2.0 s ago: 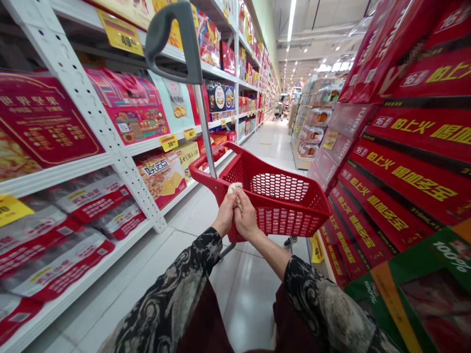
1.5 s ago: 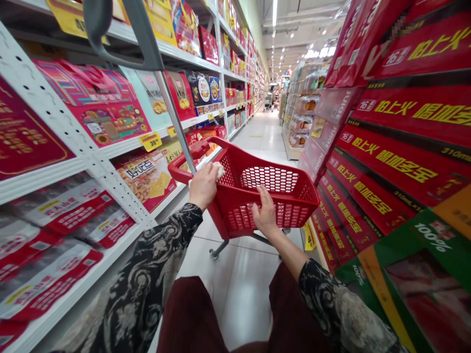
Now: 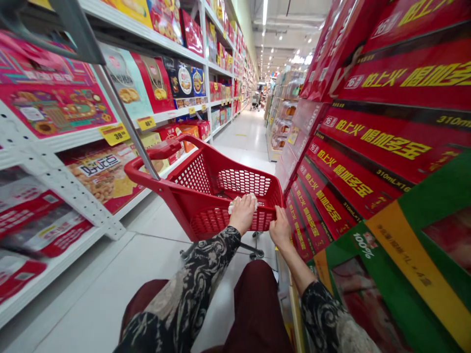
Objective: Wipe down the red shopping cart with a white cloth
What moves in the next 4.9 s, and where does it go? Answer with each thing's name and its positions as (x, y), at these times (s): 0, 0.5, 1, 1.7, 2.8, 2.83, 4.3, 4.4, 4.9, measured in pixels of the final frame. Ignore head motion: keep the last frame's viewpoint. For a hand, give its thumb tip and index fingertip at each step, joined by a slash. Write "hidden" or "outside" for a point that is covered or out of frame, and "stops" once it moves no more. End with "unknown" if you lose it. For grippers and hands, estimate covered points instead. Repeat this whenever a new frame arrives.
red shopping cart: (215, 196) (213, 193) (212, 192) (214, 192) (210, 196) (210, 196) (181, 195) stops
white cloth: (241, 205) (227, 203) (221, 201) (203, 198) (168, 192) (170, 193) (186, 224) (185, 229) (175, 219)
left hand: (251, 207)/(256, 199) (236, 206)/(243, 197) (231, 205)/(236, 197) (212, 202)/(220, 195) (160, 203)/(163, 187) (163, 204)/(167, 188) (188, 228)/(184, 218) (187, 229)/(185, 220) (185, 234)/(187, 220)
right hand: (275, 220)/(274, 205) (270, 223)/(269, 207) (269, 225)/(266, 209) (270, 224)/(268, 208) (271, 223)/(270, 208) (271, 223)/(270, 208) (184, 223)/(188, 212) (182, 225)/(184, 216) (173, 221)/(171, 219)

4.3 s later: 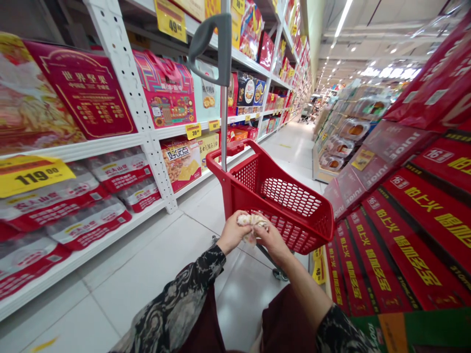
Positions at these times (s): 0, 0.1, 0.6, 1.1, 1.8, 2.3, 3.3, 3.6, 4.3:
white cloth: (252, 225) (251, 229) (247, 218) (243, 224) (219, 198) (219, 192) (225, 189) (227, 204) (239, 198)
left hand: (253, 228)/(249, 218) (251, 229)/(250, 221) (251, 233)/(255, 221) (246, 219)/(241, 215) (214, 198)/(219, 200) (219, 201)/(218, 197) (214, 210)/(214, 196) (219, 211)/(220, 195) (229, 217)/(232, 201)
right hand: (255, 224)/(253, 214) (252, 225)/(249, 216) (250, 220)/(243, 217) (251, 226)/(252, 211) (223, 200)/(216, 192) (217, 193)/(214, 188) (221, 197)/(219, 192) (226, 209)/(222, 204) (238, 208)/(232, 201)

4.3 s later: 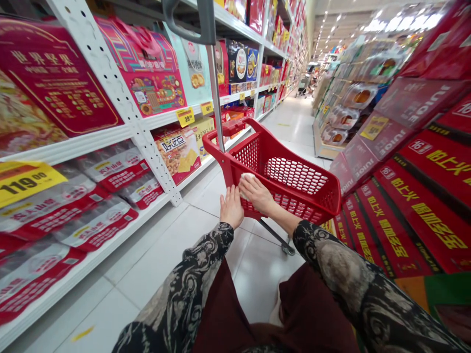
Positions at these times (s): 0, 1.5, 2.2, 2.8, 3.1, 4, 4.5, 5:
white cloth: (246, 183) (290, 202) (313, 220) (295, 211) (289, 203) (275, 200) (265, 190) (255, 193)
left hand: (239, 205)/(239, 188) (281, 222)/(285, 204) (294, 234)/(301, 217) unknown
right hand: (246, 194)/(238, 188) (288, 214)/(281, 207) (308, 230)/(302, 221) (292, 222)/(286, 215) (286, 217)/(279, 208) (273, 212)/(267, 204) (262, 200)/(256, 191) (254, 203)/(247, 196)

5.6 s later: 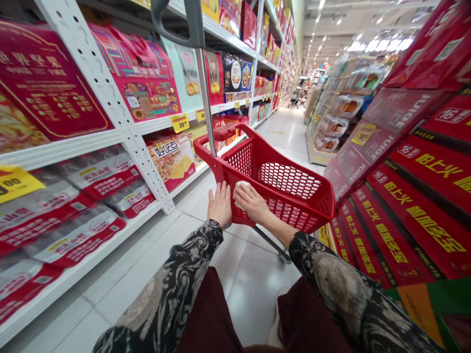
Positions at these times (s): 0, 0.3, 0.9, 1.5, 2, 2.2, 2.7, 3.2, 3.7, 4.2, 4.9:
red shopping cart: (265, 183) (265, 183) (265, 183) (264, 184) (267, 200) (270, 209) (286, 228) (301, 257) (289, 249) (285, 241) (286, 240)
white cloth: (241, 191) (236, 180) (220, 169) (244, 184) (281, 206) (295, 213) (302, 218) (236, 207) (224, 103) (212, 102) (203, 150)
left hand: (228, 201)/(228, 186) (219, 201)/(221, 183) (209, 195)/(212, 176) (224, 176)/(229, 162) (236, 212)/(245, 186) (248, 231)/(256, 202) (231, 221)/(243, 190) (227, 208)/(232, 170) (217, 222)/(226, 184) (199, 220)/(207, 187) (193, 220)/(206, 187)
right hand: (239, 202)/(232, 195) (231, 192)/(226, 185) (217, 182)/(212, 177) (244, 183)/(241, 175) (281, 205)/(277, 199) (296, 212)/(291, 208) (302, 216)/(295, 214) (242, 211)/(230, 190) (215, 152)/(207, 134) (200, 144)/(191, 122) (199, 185)/(194, 168)

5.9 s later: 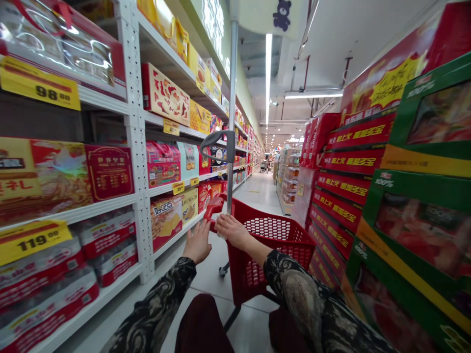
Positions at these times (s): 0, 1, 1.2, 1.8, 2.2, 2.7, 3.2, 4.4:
white cloth: (219, 225) (230, 250) (229, 254) (247, 238) (227, 227) (226, 231) (226, 193) (238, 238)
left hand: (207, 244)/(211, 222) (223, 263)/(223, 239) (222, 262)/(221, 239) (224, 256)/(226, 232) (219, 248)/(219, 225) (216, 238)/(217, 219) (219, 234)/(219, 215) (219, 242)/(222, 223)
right hand: (218, 232)/(215, 225) (229, 260)/(225, 254) (230, 260)/(225, 254) (245, 237)/(242, 230) (225, 227)/(223, 218) (223, 236)/(220, 230) (222, 203)/(219, 196) (240, 238)/(235, 229)

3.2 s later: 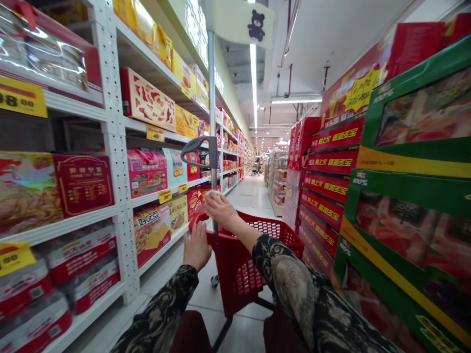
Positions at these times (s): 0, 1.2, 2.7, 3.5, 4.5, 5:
red shopping cart: (248, 251) (248, 252) (250, 254) (258, 250) (251, 248) (244, 247)
white cloth: (211, 200) (226, 246) (240, 248) (256, 244) (255, 241) (258, 239)
left hand: (205, 243)/(205, 224) (205, 252)/(209, 232) (211, 259)/(212, 235) (228, 245)/(227, 236) (239, 253)/(239, 240) (242, 245)/(237, 225)
right hand: (207, 210)/(204, 204) (228, 246)/(222, 237) (241, 244)/(236, 241) (257, 243)/(252, 240) (256, 241)/(248, 235) (260, 238)/(253, 230)

